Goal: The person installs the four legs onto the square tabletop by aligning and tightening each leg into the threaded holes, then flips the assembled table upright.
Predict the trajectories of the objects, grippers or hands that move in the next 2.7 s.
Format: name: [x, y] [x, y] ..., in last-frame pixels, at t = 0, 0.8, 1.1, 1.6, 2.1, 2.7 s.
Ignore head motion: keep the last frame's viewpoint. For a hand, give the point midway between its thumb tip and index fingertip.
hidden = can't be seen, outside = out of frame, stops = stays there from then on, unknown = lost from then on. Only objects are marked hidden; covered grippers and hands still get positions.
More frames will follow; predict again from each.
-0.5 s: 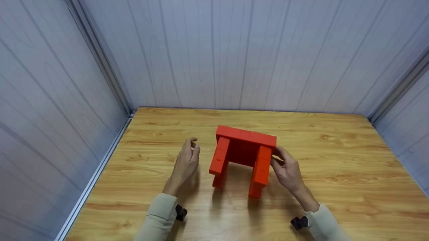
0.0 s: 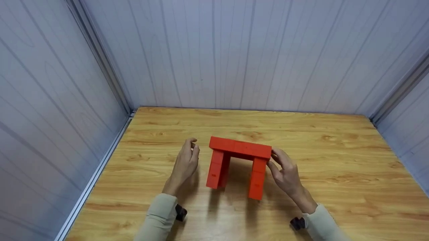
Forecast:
right hand: [263, 152] [266, 157] [266, 157] [266, 159] [265, 161] [266, 162]

